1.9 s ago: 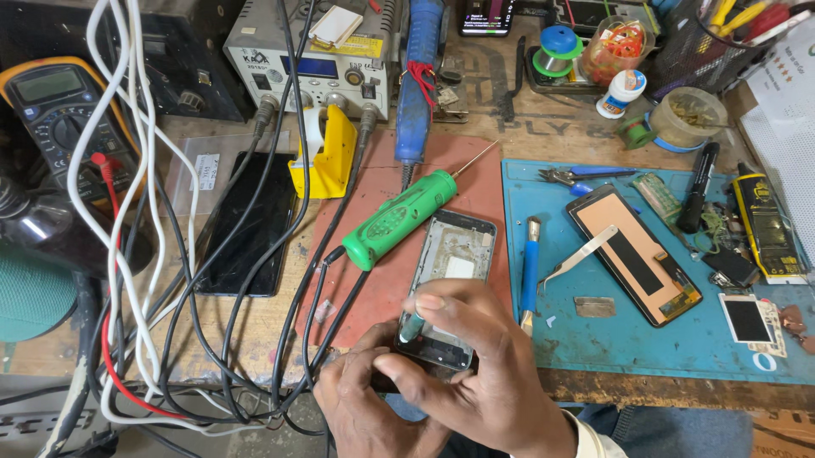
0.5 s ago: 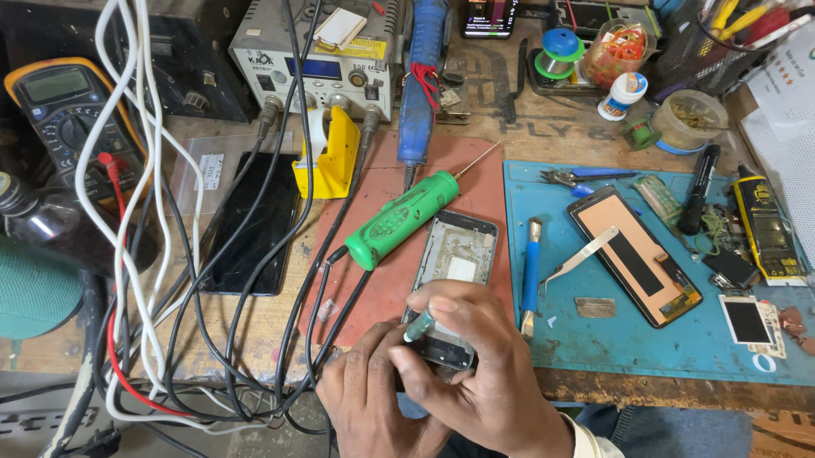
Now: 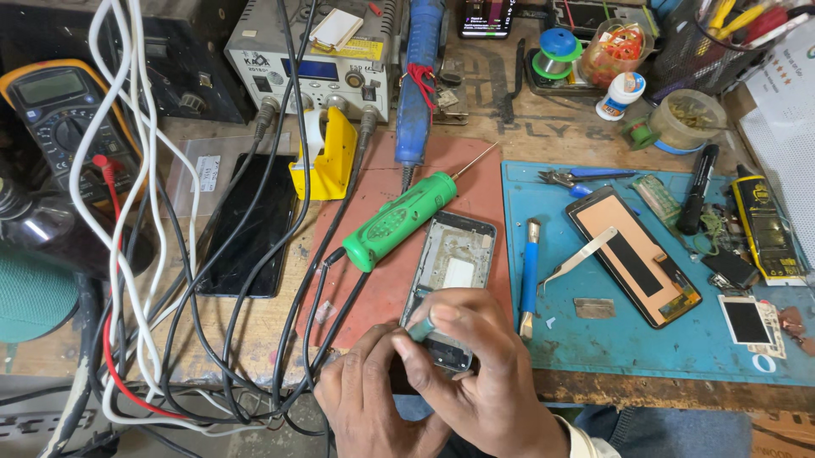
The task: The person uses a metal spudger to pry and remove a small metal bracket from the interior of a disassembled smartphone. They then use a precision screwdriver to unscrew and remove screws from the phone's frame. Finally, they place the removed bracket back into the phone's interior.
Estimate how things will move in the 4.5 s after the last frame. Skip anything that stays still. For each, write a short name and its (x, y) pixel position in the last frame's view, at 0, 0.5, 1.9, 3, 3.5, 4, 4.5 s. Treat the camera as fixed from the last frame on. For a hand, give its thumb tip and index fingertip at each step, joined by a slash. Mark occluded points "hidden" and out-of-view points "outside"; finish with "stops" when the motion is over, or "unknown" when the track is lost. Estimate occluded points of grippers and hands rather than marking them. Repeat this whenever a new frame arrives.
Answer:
green precision screwdriver: (422, 328) (431, 319) (652, 215) (666, 216) (641, 215) (676, 217) (479, 297)
left hand: (448, 374)/(395, 327) (453, 386)/(392, 328) (468, 382)/(392, 332) (468, 381)/(391, 330) (468, 380)/(391, 330) (468, 381)/(392, 329) (466, 372)/(392, 316)
right hand: (407, 344)/(447, 305) (416, 349)/(457, 284) (604, 235)/(723, 187) (623, 234)/(723, 188) (610, 235)/(703, 183) (655, 218)/(732, 188) (467, 333)/(519, 254)

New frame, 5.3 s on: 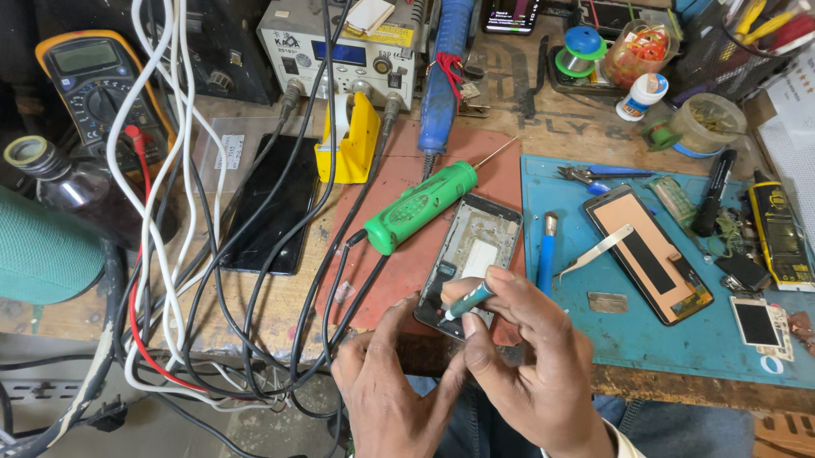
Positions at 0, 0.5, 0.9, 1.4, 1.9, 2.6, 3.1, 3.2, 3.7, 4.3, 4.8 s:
green precision screwdriver: (469, 300) (478, 298) (475, 305) (478, 297) (478, 298) (511, 280) (499, 281) (500, 280) (670, 217) (697, 214) (720, 212)
right hand: (466, 328)/(501, 276) (464, 323)/(506, 270) (449, 334)/(503, 272) (462, 326)/(511, 268) (454, 327)/(516, 270) (489, 310)/(562, 237) (478, 312)/(546, 240) (480, 310)/(548, 239) (639, 226)/(673, 204) (686, 222)/(694, 200) (693, 228)/(698, 218)

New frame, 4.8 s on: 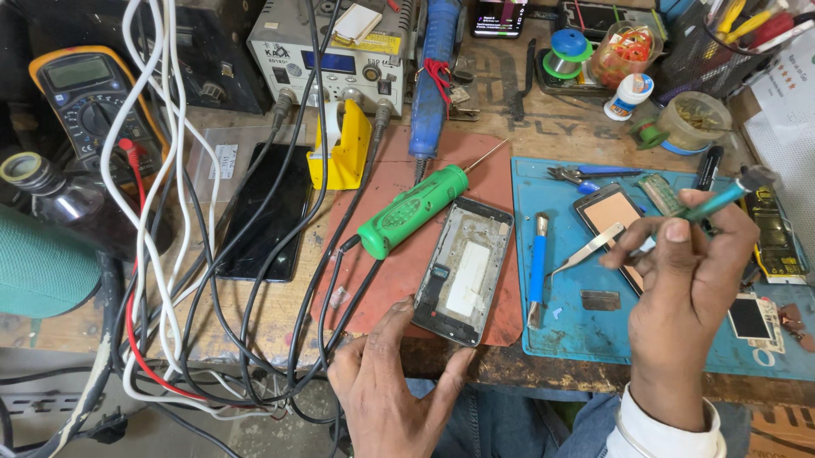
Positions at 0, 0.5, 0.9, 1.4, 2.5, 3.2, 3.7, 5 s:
green precision screwdriver: (707, 207) (579, 243) (693, 236) (782, 240) (574, 245) (592, 244) (607, 241) (697, 271)
copper-backed phone display panel: (611, 219) (611, 219) (628, 240) (707, 245) (734, 257) stops
blue metal-tipped brush tool: (536, 270) (536, 270) (536, 270) (536, 270) (538, 245) (549, 233) (546, 238) (604, 259)
right hand: (680, 225)/(686, 214) (528, 272)/(582, 264) (611, 278)/(692, 263) (674, 267)/(751, 271) (539, 263)/(577, 262) (553, 256)/(587, 261) (568, 255)/(603, 265) (626, 292)/(665, 296)

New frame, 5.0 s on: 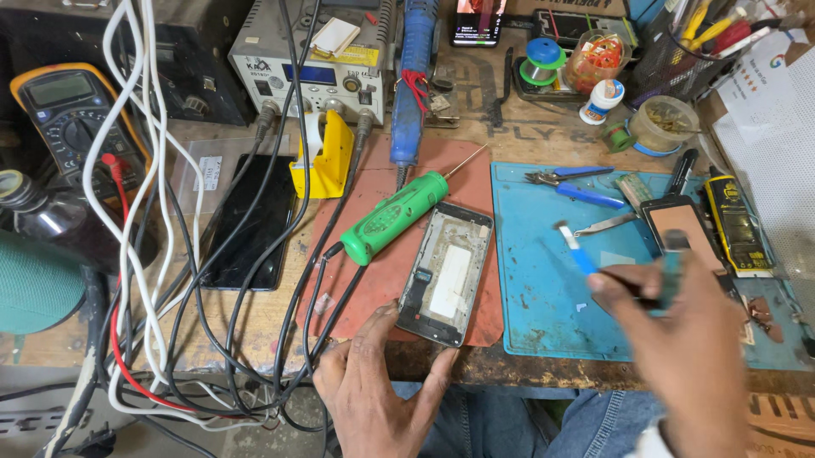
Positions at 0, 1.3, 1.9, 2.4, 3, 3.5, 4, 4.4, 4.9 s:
green precision screwdriver: (671, 267) (689, 213) (711, 215) (688, 243) (637, 249) (497, 285) (490, 293) (462, 310) (459, 293)
blue metal-tipped brush tool: (582, 258) (635, 244) (652, 243) (647, 253) (558, 242) (570, 272) stops
left hand: (446, 359)/(386, 314) (450, 356)/(389, 310) (447, 356)/(389, 313) (447, 356)/(388, 308) (448, 358)/(389, 311) (449, 356)/(354, 311) (450, 359)/(357, 309) (446, 363)/(353, 312) (431, 348)/(361, 288)
right hand: (606, 290)/(642, 293) (637, 243)/(676, 241) (652, 242)/(699, 257) (653, 265)/(689, 269) (572, 252)/(604, 258) (477, 311)/(560, 237) (470, 321)/(537, 253) (438, 331)/(486, 280) (447, 322)/(481, 262)

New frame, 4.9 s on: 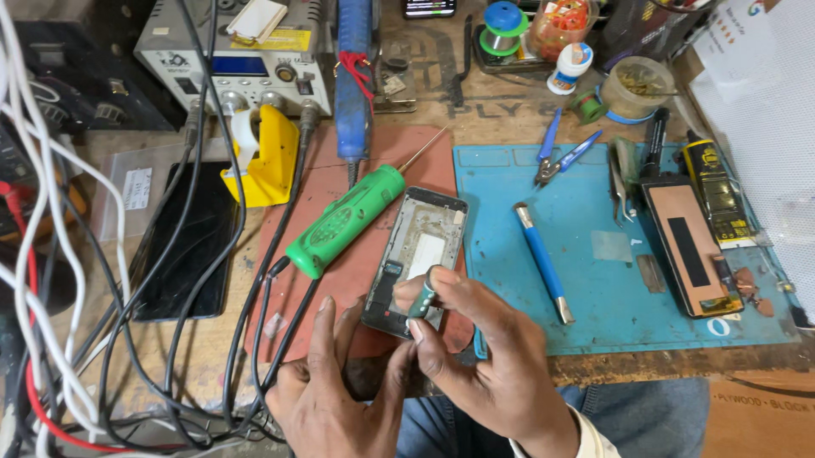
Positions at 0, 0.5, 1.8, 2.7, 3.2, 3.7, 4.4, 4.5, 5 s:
green precision screwdriver: (422, 302) (418, 318) (429, 317) (462, 291) (457, 300) (458, 310) stops
left hand: (407, 352)/(322, 299) (379, 366)/(339, 319) (397, 308)/(396, 288) (435, 369)/(385, 324) stops
right hand: (413, 331)/(439, 268) (411, 346)/(434, 295) (413, 326)/(464, 276) (450, 322)/(500, 258) (452, 331)/(502, 267) (445, 330)/(490, 279) (429, 345)/(480, 290) (445, 327)/(494, 274) (459, 326)/(497, 275)

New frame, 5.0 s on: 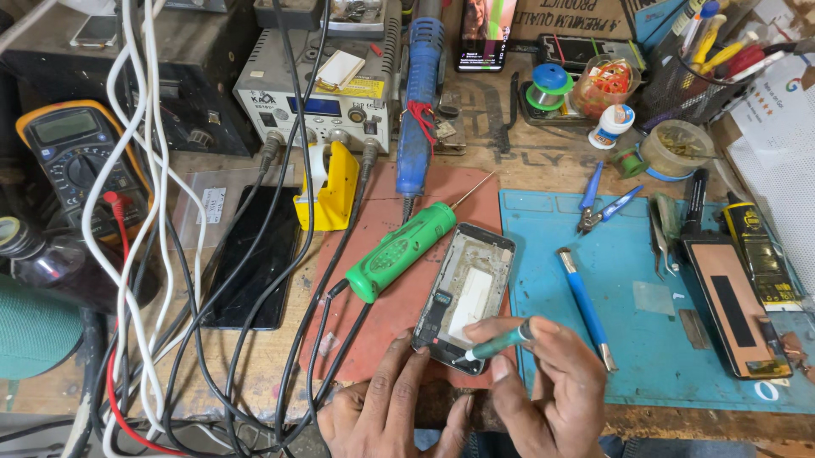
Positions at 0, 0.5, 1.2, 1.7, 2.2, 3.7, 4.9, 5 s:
green precision screwdriver: (498, 343) (489, 350) (491, 347) (495, 342) (510, 334) (758, 272) (761, 276) (739, 285)
right hand: (499, 363)/(545, 315) (465, 376)/(531, 328) (469, 371)/(525, 324) (470, 366)/(526, 315) (490, 361)/(561, 302) (728, 268)/(793, 249) (715, 285)/(744, 288) (679, 294)/(711, 293)

